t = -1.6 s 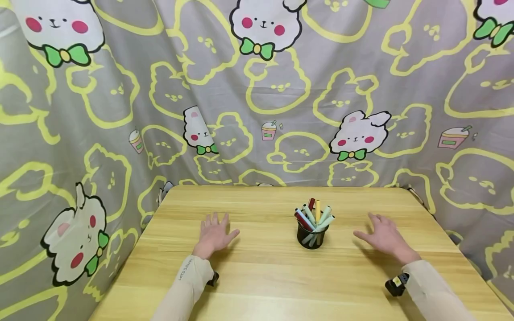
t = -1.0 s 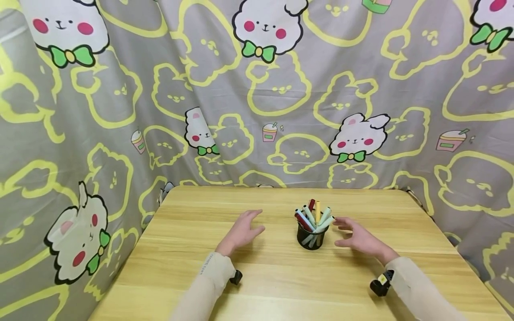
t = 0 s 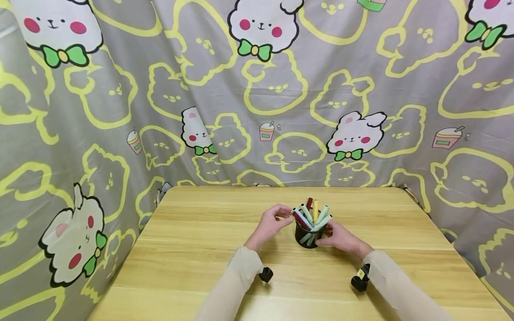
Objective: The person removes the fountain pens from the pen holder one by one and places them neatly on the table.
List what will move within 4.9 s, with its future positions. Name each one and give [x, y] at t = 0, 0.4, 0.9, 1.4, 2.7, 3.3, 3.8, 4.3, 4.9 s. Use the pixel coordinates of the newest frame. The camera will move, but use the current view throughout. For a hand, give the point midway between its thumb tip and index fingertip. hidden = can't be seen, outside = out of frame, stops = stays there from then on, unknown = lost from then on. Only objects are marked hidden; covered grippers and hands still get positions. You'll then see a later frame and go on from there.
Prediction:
dark red fountain pen: [303, 224] [303, 224] [304, 224] [303, 224] [287, 202] [272, 210] [273, 228] [277, 235] [279, 239]
left hand: [293, 217] [296, 216] [299, 218] [296, 216] [279, 187] [267, 193] [271, 209] [275, 217] [278, 222]

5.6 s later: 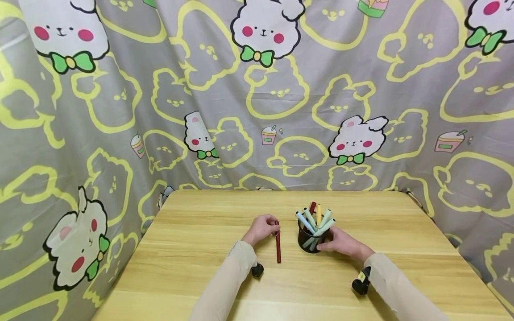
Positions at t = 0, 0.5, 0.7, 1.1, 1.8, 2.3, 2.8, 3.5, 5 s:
light blue fountain pen: [308, 226] [308, 226] [308, 226] [308, 226] [308, 226] [308, 226] [308, 226] [308, 227] [299, 216]
left hand: [280, 226] [280, 228] [280, 227] [279, 227] [277, 227] [276, 218] [294, 213] [300, 218] [290, 199]

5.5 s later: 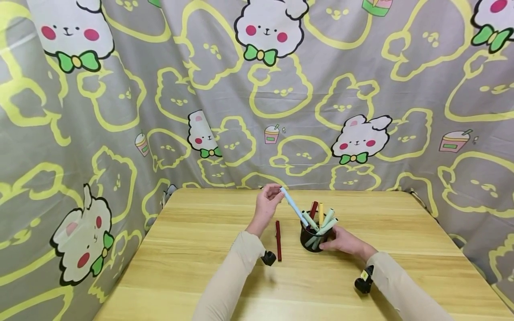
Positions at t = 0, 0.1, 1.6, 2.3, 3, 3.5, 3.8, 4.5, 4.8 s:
light blue fountain pen: [295, 207] [292, 205] [266, 223] [268, 235] [267, 240] [270, 241] stops
left hand: [284, 190] [281, 189] [262, 203] [266, 215] [270, 222] [271, 223] stops

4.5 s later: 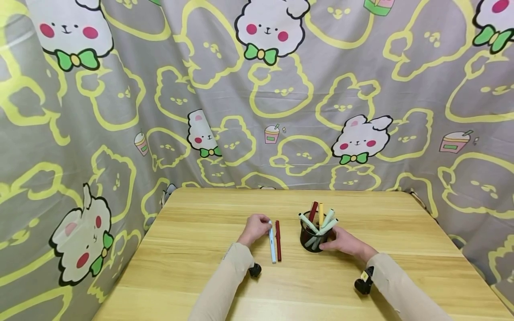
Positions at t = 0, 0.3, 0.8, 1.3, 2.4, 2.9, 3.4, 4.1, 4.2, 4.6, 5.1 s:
pale green fountain pen: [312, 227] [312, 227] [312, 227] [312, 227] [312, 227] [313, 228] [312, 228] [309, 225] [309, 225] [305, 220] [298, 214]
left hand: [272, 226] [272, 226] [271, 226] [268, 216] [305, 218] [306, 219] [305, 217] [302, 211] [301, 210] [296, 204] [286, 200]

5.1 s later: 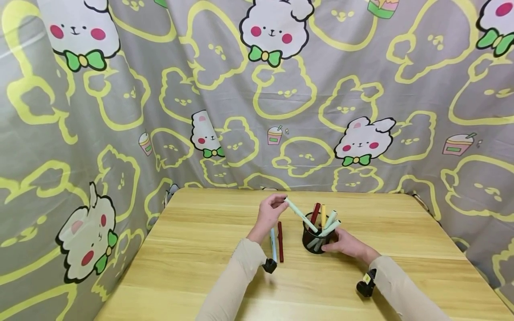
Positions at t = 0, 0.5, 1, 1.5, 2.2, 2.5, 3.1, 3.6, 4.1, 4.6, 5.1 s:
pale green fountain pen: [301, 215] [293, 211] [281, 207] [265, 215] [258, 231] [258, 236] [261, 240] [262, 241] stops
left hand: [289, 201] [278, 199] [266, 196] [252, 199] [254, 210] [256, 215] [259, 221] [261, 222] [263, 226] stops

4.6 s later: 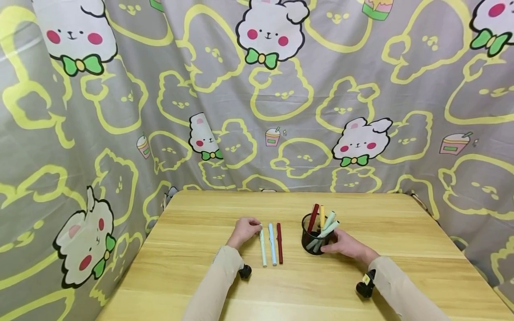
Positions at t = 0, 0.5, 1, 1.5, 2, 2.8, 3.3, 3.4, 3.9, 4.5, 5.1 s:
pale green fountain pen: [324, 233] [324, 233] [324, 233] [324, 233] [324, 233] [324, 233] [324, 234] [324, 233] [322, 235] [315, 231] [311, 224]
left hand: [262, 228] [262, 228] [262, 228] [268, 219] [304, 223] [333, 224] [337, 224] [337, 224] [335, 224] [324, 218] [313, 206]

